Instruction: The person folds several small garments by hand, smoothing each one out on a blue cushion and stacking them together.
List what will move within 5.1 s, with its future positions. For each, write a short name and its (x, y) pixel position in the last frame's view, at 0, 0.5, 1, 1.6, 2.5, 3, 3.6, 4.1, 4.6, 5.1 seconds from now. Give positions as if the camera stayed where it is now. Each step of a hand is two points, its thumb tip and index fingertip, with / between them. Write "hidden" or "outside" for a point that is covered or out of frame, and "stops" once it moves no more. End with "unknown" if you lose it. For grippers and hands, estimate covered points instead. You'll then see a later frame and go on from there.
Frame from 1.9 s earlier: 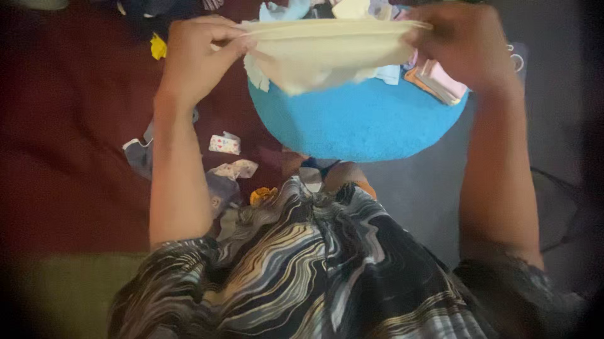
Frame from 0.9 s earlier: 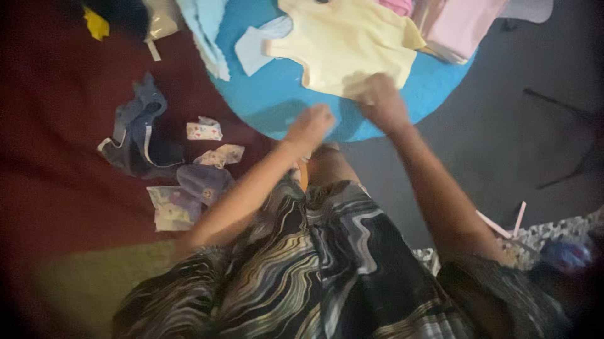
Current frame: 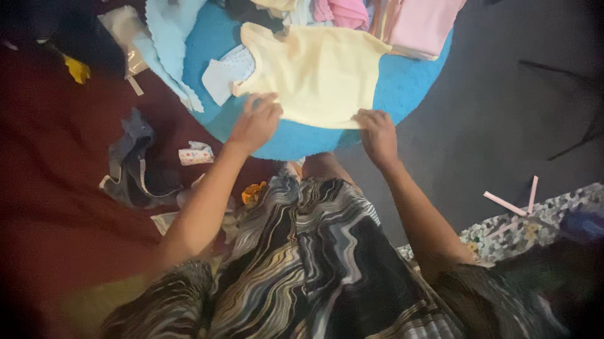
pale yellow sleeveless vest: (316, 75) (313, 74) (317, 79) (298, 91) (304, 99) (306, 90) (303, 100) (299, 100) (299, 103) (296, 100)
left hand: (275, 118)/(277, 113) (275, 84)/(268, 86) (279, 100)/(268, 95) (263, 62)/(263, 63) (274, 87)/(282, 69) (274, 61)/(275, 59) (270, 88)/(277, 76) (268, 87)/(267, 80) (265, 96)/(266, 93) (271, 121)/(265, 111)
right hand: (366, 126)/(357, 114) (364, 103)/(362, 105) (363, 96)/(367, 95) (341, 68)/(346, 53) (352, 103)/(353, 95) (356, 63)/(356, 50) (349, 94)/(351, 81) (328, 96)/(344, 77) (348, 103)/(345, 95) (341, 121)/(349, 114)

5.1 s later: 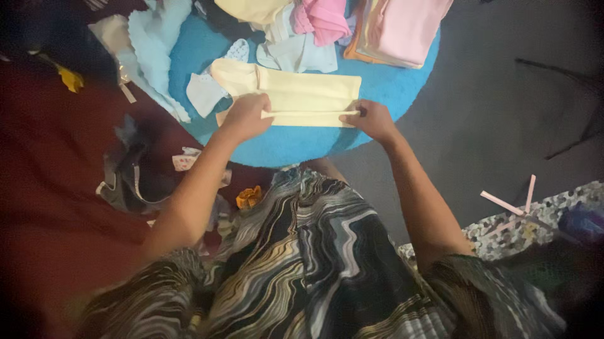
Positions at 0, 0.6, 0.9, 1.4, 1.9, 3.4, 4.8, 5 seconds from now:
pale yellow sleeveless vest: (297, 97) (310, 96) (308, 99) (309, 94) (309, 90) (255, 89) (440, 53) (445, 62)
left hand: (272, 118)/(267, 108) (271, 105)/(270, 91) (272, 89)/(271, 88) (293, 110)/(286, 100) (287, 76)/(285, 56) (247, 94)/(227, 89) (368, 83)/(362, 67) (368, 92)/(361, 72)
right hand: (342, 119)/(350, 112) (358, 109)/(367, 103) (346, 103)/(345, 97) (344, 83)/(357, 69) (344, 85)/(360, 87) (304, 77)/(302, 61) (411, 84)/(408, 83) (408, 94)/(432, 75)

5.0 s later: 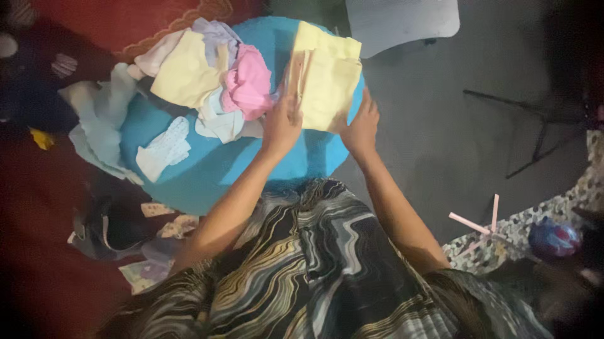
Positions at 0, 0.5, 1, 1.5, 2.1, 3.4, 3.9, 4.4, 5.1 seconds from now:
pale yellow sleeveless vest: (328, 91) (308, 109) (197, 120) stops
pale yellow sleeveless vest: (187, 72) (182, 63) (188, 111) (136, 166) (100, 171) (161, 132) (208, 87) (239, 129) (239, 133)
left hand: (301, 117)/(293, 99) (183, 102)/(177, 80) (179, 120)/(179, 99) (96, 139)/(127, 116) (131, 173)/(70, 152) (93, 121)/(83, 112) (178, 129)/(178, 125) (216, 166)/(217, 157) (209, 148)/(200, 139)
right hand: (339, 115)/(360, 95) (288, 112)/(295, 82) (237, 108)/(225, 107) (191, 178)/(189, 174) (158, 172)/(160, 163) (226, 107)/(235, 94) (281, 109)/(275, 101) (296, 156)/(294, 150) (293, 127)/(299, 118)

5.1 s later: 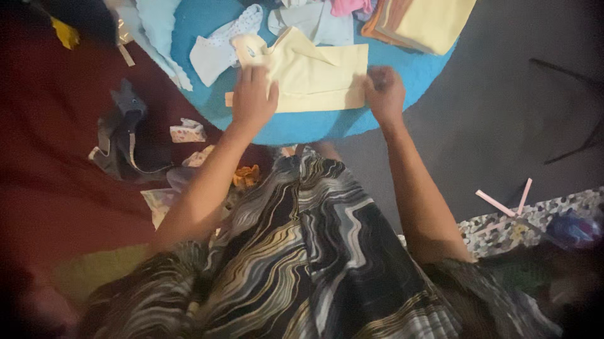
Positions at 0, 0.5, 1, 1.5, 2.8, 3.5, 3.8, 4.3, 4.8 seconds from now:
pale yellow sleeveless vest: (311, 75) (306, 80) (303, 80) (304, 81) (306, 71) (267, 49) (252, 37) (239, 51) outside
left hand: (274, 86)/(266, 75) (273, 50)/(274, 49) (262, 69)/(270, 52) (271, 80)/(273, 67) (278, 90)/(294, 69) (237, 69)/(230, 48) (201, 67)/(217, 62) (272, 77)/(279, 85) outside
right hand: (364, 81)/(372, 72) (345, 64)/(346, 49) (355, 82)/(351, 75) (359, 79)/(358, 68) (350, 94)/(351, 83) (315, 52)/(325, 50) (241, 47)/(248, 30) (265, 43)/(271, 24) outside

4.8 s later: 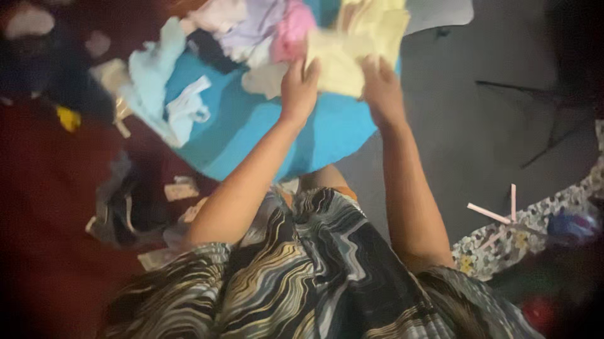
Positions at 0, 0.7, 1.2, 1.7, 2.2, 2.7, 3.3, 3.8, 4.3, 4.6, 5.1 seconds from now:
pale yellow sleeveless vest: (338, 64) (421, 54) (418, 51) (381, 69) stops
bright pink garment: (293, 30) (293, 30) (293, 30) (306, 63) (299, 110) (324, 31) (315, 36) stops
pale blue sleeveless vest: (265, 80) (265, 80) (265, 80) (265, 80) (265, 80) (278, 91) (233, 138) (233, 118) (232, 81) (171, 100) (283, 109)
left hand: (315, 64)/(313, 62) (360, 95)/(353, 91) (335, 108)/(331, 99) (311, 88)/(301, 79) (276, 118)/(254, 97) (268, 93)/(265, 90) (256, 97)/(254, 75) (187, 98)/(181, 87) (120, 48)/(116, 52) (115, 85)/(99, 81) (304, 186)/(313, 176)
right hand: (363, 63)/(354, 67) (369, 83)/(381, 58) (357, 63)/(360, 34) (324, 94)/(328, 65) (308, 133)/(299, 122) (341, 38)/(341, 34) (262, 127)/(258, 89) (282, 71)/(282, 56) outside (277, 18)/outside (333, 89)/(338, 81)

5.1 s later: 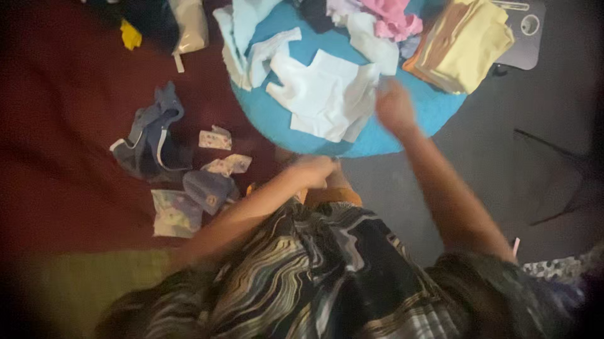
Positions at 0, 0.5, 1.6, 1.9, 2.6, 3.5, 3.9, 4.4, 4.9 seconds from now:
pale blue sleeveless vest: (326, 94) (323, 97) (346, 83) (343, 81) (344, 86) (341, 96) (336, 101) (330, 100) (335, 95)
left hand: (322, 178)/(333, 171) (294, 135)/(296, 129) (306, 112)/(306, 103) (309, 88)/(304, 86) (310, 107)/(303, 94) (315, 100)/(311, 92) (324, 101)/(323, 75) (281, 129)/(278, 110) (260, 102)/(258, 93)
right hand: (379, 88)/(385, 83) (348, 131)/(346, 126) (381, 121)/(379, 117) (379, 109)/(372, 109) (378, 115)/(387, 117) (373, 104)/(375, 95) (352, 109)/(359, 87) (377, 99)/(386, 103) (383, 87)/(388, 92)

